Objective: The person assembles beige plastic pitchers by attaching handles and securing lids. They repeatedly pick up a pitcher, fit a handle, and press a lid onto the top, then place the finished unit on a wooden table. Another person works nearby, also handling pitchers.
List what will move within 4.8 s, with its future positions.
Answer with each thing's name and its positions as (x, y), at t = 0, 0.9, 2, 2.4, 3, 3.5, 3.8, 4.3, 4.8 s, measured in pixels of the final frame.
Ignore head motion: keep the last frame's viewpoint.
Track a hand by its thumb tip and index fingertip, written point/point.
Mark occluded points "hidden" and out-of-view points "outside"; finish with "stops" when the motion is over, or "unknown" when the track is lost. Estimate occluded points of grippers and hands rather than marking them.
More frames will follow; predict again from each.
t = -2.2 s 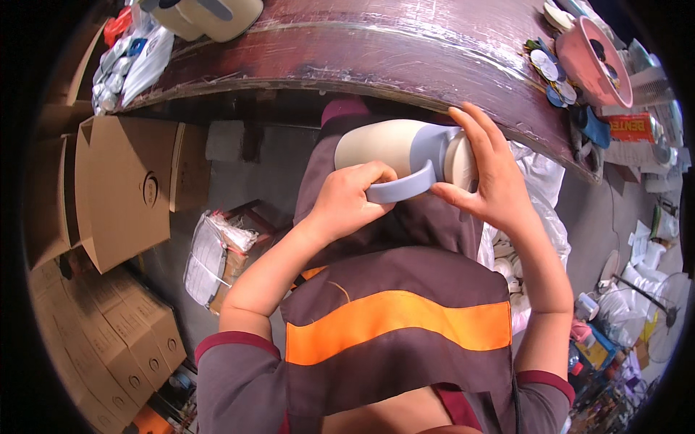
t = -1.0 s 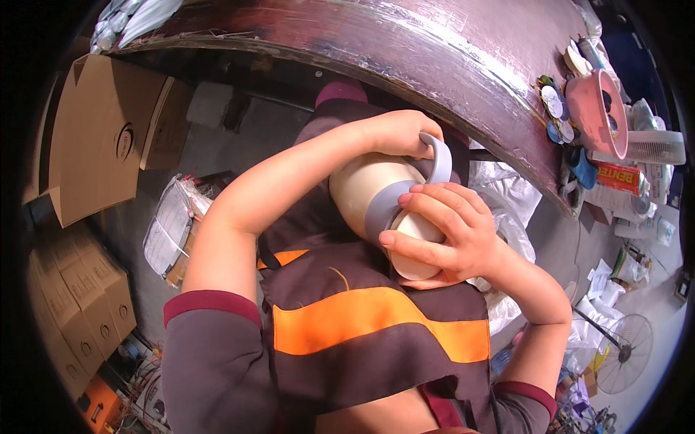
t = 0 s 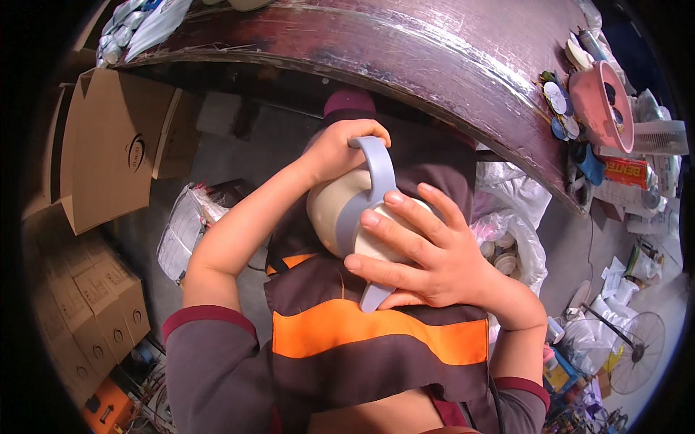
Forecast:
beige pitcher with grey-blue handle: (347, 212) (399, 196) (403, 173) (404, 171) (397, 181) (409, 182) (409, 182) (407, 181) (400, 179)
cream pitcher lid: (393, 241) (461, 140) (439, 100) (438, 100) (438, 101) (440, 100) (440, 100) (445, 108) (441, 108)
round blue hang tag with gold string: hidden hidden (551, 96) (571, 110) (392, 129) hidden hidden hidden (453, 141)
left hand: (382, 143)/(384, 142) (411, 173)/(402, 182) (395, 162)/(396, 162) (381, 144)/(392, 148) (391, 131)/(391, 133) (410, 146)/(420, 135) (409, 169)/(433, 155) (435, 129)/(424, 127) (439, 117)/(430, 114)
right hand: (382, 309)/(356, 257) (477, 132)/(456, 116) (546, 98)/(567, 102) (569, 111)/(571, 106) (441, 179)/(435, 180) (447, 163)/(462, 117) (415, 177)/(447, 126) (470, 143)/(467, 130) (447, 160)/(453, 146)

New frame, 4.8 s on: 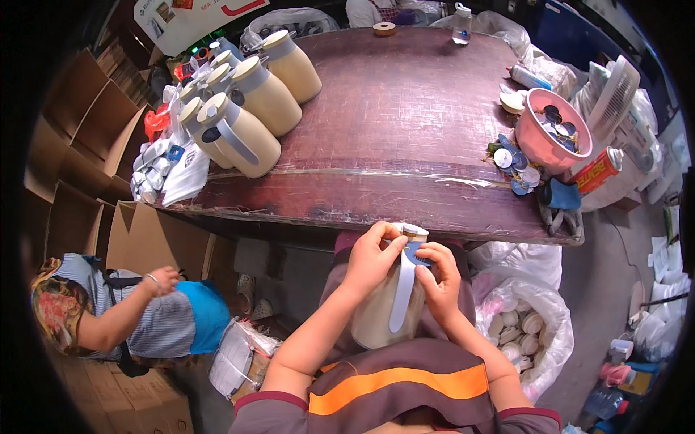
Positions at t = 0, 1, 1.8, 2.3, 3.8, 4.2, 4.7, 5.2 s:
beige pitcher with grey-blue handle: (391, 293) (390, 294) (385, 290) (389, 290) (326, 160) (292, 120) stops
cream pitcher lid: (408, 229) (398, 227) (381, 227) (387, 225) (306, 108) (264, 80) stops
round blue hang tag with gold string: (419, 253) (414, 256) (416, 268) (426, 265) (312, 164) (266, 119) stops
left hand: (404, 239)/(398, 239) (400, 255)/(401, 241) (379, 252)/(371, 244) (380, 254)/(371, 244) (313, 201)/(312, 185) (317, 198)/(303, 180) (336, 176)/(318, 155) (339, 175)/(325, 163)
right hand: (419, 269)/(420, 256) (421, 258)/(420, 250) (423, 272)/(419, 267) (429, 270)/(425, 266) (407, 304)/(401, 298) (408, 302)/(403, 296) (427, 257)/(421, 253) (412, 65)/(406, 43)

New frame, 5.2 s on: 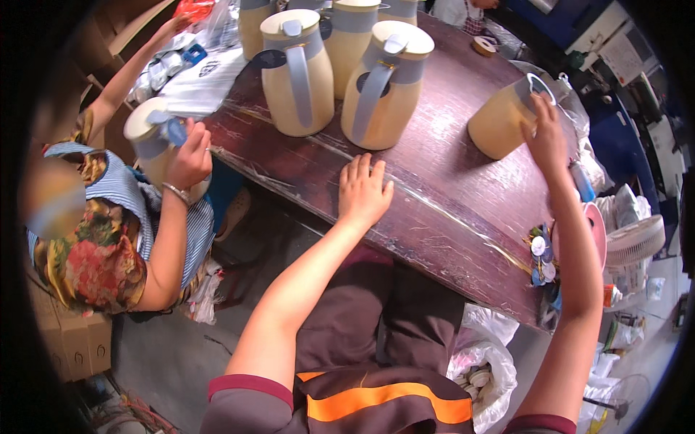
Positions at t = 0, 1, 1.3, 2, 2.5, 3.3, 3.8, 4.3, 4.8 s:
beige pitcher with grey-blue handle: (507, 119) (414, 336) (403, 337) (417, 326) (416, 325) (423, 326) (420, 332) (411, 336) (383, 355)
cream pitcher lid: hidden hidden hidden hidden hidden (500, 333) (472, 317) (462, 336) (436, 374)
left hand: (389, 182)/(379, 160) (428, 244)/(429, 234) (434, 308)/(422, 298) (417, 276)/(438, 307) (431, 309)/(435, 304) (424, 332)/(428, 318) (423, 354)/(426, 335) (407, 351)/(418, 332) (414, 314)/(418, 302)
right hand: (525, 123)/(534, 99) (461, 349)/(470, 332) (481, 336)/(483, 324) (442, 392)/(443, 392) (446, 377)/(447, 379) (513, 358)/(517, 350) (477, 344)/(494, 323) (438, 346)/(467, 309) (418, 384)/(430, 355)

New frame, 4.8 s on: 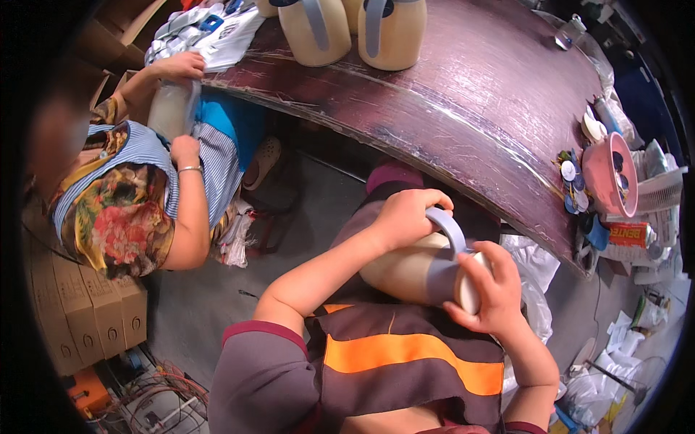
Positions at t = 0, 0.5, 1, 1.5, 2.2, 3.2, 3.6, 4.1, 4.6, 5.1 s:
beige pitcher with grey-blue handle: (415, 269) (423, 276) (415, 269) (420, 266) (407, 271) (409, 279) (439, 253) (415, 274) (454, 266) (459, 240)
cream pitcher lid: (471, 284) (475, 295) (457, 293) (469, 285) (445, 292) (451, 300) (494, 235) (455, 293) (500, 233) (489, 187)
left hand: (445, 221)/(449, 209) (441, 245)/(445, 229) (432, 217)/(433, 208) (431, 220)/(438, 206) (432, 221)/(440, 212) (434, 235)/(433, 228) (454, 294)/(458, 268) (441, 220)/(441, 216) (461, 289)/(468, 266) (465, 257)/(465, 244)
right hand: (452, 301)/(464, 258) (454, 318)/(469, 270) (434, 318)/(440, 287) (449, 319)/(450, 280) (434, 346)/(423, 303) (440, 335)/(432, 301) (482, 231)/(489, 207) (437, 348)/(431, 302) (499, 254)/(483, 208) (557, 170)/(576, 166)

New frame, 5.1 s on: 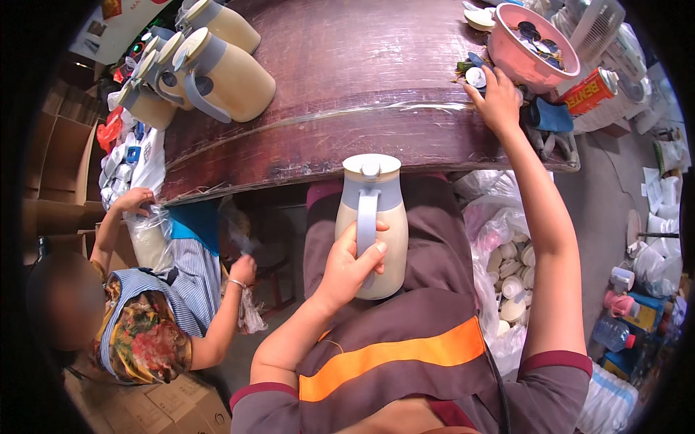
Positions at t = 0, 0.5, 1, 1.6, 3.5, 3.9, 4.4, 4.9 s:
beige pitcher with grey-blue handle: (371, 231) (386, 221) (358, 254) (355, 250) (329, 282) (226, 303) (184, 132) (157, 153)
cream pitcher lid: (371, 165) (402, 148) (339, 224) (336, 214) (286, 260) (170, 265) (144, 111) (134, 120)
round blue hang tag with gold string: hidden (498, 79) (421, 179) (394, 214) (408, 213) (306, 187) (177, 133) hidden
left hand: (383, 244)/(383, 229) (377, 238)/(379, 225) (344, 208)/(370, 212) (368, 222)/(372, 211) (337, 229)/(337, 219) (277, 220)/(278, 211) (210, 156)/(202, 158) (278, 142)/(277, 146)
right hand: (467, 86)/(485, 68) (494, 70)/(497, 68) (419, 184)/(417, 169) (385, 221)/(387, 203) (403, 233)/(399, 218) (400, 254)/(395, 237) (398, 224)/(395, 199) (396, 35)/(414, 25)

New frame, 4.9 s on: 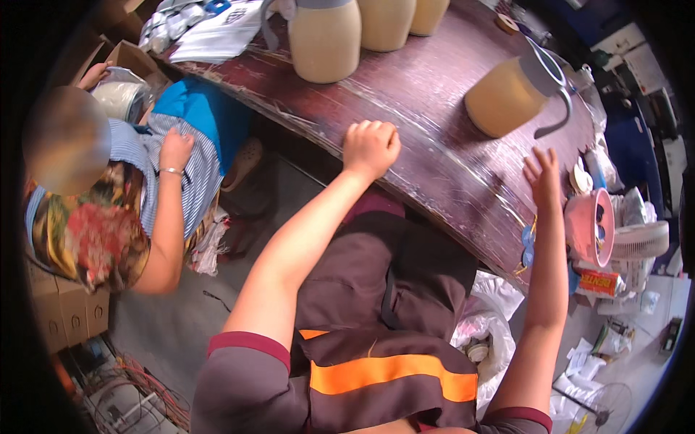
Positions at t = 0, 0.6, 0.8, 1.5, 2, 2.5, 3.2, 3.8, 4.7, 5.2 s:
beige pitcher with grey-blue handle: (513, 93) (482, 218) (474, 261) (447, 309) (450, 308) (444, 308) (417, 312) (432, 307) (407, 333) (436, 321)
cream pitcher lid: hidden hidden hidden hidden hidden (487, 315) (452, 333) (473, 303) (420, 333) (475, 289)
left hand: (395, 134)/(389, 136) (427, 211)/(430, 191) (454, 318)/(457, 302) (435, 301)/(440, 287) (440, 303)/(446, 287) (442, 319)/(450, 303) (430, 265)/(431, 253) (425, 278)/(436, 262) (440, 261)/(441, 259) (434, 303)/(429, 293)
right hand: (539, 150)/(547, 148) (420, 266)/(421, 255) (406, 317)/(406, 304) (422, 348)/(427, 348) (422, 352)/(428, 350) (505, 313)/(499, 299) (433, 338)/(462, 304) (449, 321)/(478, 275) (395, 384)/(398, 350) (475, 288)/(466, 263)

